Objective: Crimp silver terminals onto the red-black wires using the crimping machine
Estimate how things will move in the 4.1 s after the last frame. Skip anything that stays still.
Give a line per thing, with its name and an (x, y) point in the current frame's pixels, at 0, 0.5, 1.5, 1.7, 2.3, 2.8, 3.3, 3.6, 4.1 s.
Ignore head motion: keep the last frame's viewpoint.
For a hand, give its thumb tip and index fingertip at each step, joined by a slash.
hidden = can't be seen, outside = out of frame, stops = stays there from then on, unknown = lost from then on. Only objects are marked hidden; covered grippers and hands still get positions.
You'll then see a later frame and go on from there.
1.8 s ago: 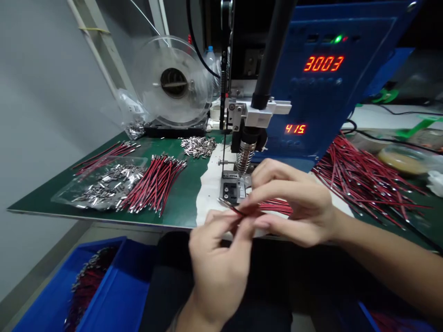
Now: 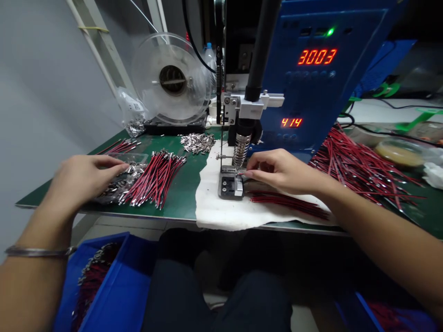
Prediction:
small silver terminal: (129, 167) (225, 184) (224, 172) (220, 164) (231, 172) (234, 174) stops
left hand: (130, 166)/(123, 170) (224, 176)/(222, 176) (226, 169)/(224, 170) (222, 164)/(224, 162) (231, 172)/(230, 171) stops

